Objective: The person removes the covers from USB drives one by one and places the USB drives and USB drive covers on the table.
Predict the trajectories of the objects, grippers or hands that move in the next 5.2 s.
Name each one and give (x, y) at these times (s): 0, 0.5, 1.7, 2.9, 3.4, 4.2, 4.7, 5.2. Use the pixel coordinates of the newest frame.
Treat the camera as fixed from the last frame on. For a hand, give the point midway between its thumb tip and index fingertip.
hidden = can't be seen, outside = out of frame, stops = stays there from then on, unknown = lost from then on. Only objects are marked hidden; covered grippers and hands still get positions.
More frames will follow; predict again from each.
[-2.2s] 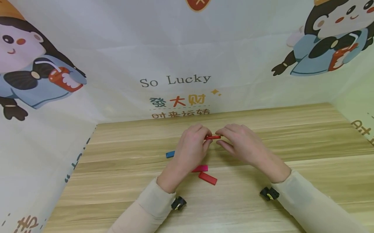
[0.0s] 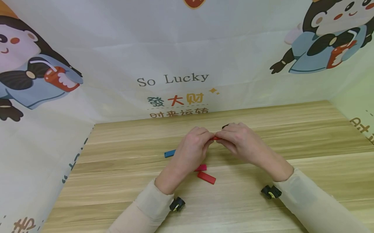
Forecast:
red USB drive: (214, 138) (214, 138) (210, 136) (208, 132) (209, 129) (210, 130) (212, 131) (213, 132)
red USB drive cover: (218, 138) (217, 138) (222, 135) (229, 135) (233, 139) (235, 146) (236, 149) (236, 150)
left hand: (209, 137) (208, 137) (205, 135) (203, 132) (203, 129) (203, 129) stops
right hand: (209, 139) (209, 138) (212, 136) (219, 135) (224, 139) (226, 145) (227, 148) (227, 149)

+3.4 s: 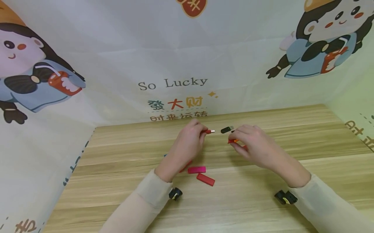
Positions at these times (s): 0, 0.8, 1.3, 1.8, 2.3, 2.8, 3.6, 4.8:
red USB drive cover: (231, 141) (233, 148) (234, 151) (235, 152) (235, 152) (235, 152) (234, 149) (226, 140)
right hand: (222, 141) (224, 147) (225, 150) (226, 151) (226, 151) (226, 151) (225, 149) (219, 141)

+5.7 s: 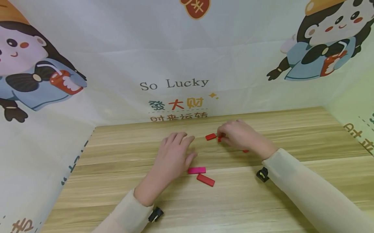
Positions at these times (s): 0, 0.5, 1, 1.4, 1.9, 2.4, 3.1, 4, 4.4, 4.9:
right hand: (214, 139) (212, 139) (213, 138) (213, 138) (212, 137) (212, 135) (215, 136) (223, 141) (227, 145) (228, 147)

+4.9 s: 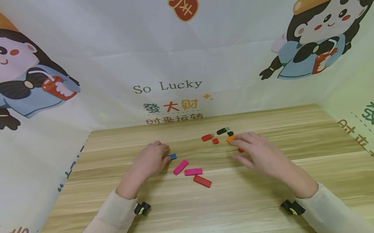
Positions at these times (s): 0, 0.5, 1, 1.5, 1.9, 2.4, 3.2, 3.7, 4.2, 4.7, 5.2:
blue USB drive: (170, 157) (170, 158) (170, 157) (169, 158) (168, 158) (169, 152) (177, 144) (186, 143) (195, 143) (202, 143) (205, 142)
blue USB drive cover: (174, 156) (174, 156) (174, 157) (173, 157) (173, 157) (174, 151) (183, 143) (192, 142) (201, 142) (208, 142) (211, 142)
left hand: (166, 150) (166, 155) (165, 156) (165, 156) (164, 157) (166, 152) (173, 144) (181, 143) (190, 143) (196, 143) (199, 143)

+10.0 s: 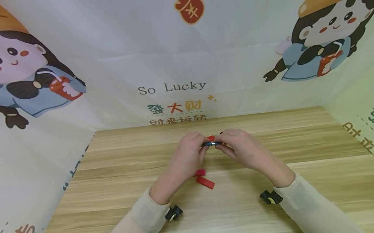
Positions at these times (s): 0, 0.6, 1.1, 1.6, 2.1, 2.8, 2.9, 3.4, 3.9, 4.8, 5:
blue USB drive: (207, 144) (205, 143) (206, 142) (210, 142) (216, 145) (221, 148) stops
blue USB drive cover: (219, 143) (222, 141) (227, 141) (233, 142) (240, 146) (243, 149) (243, 150) (242, 150) stops
left hand: (204, 144) (201, 142) (200, 142) (204, 141) (210, 143) (213, 145) stops
right hand: (208, 144) (211, 142) (216, 141) (224, 142) (230, 145) (233, 149) (233, 149) (232, 149) stops

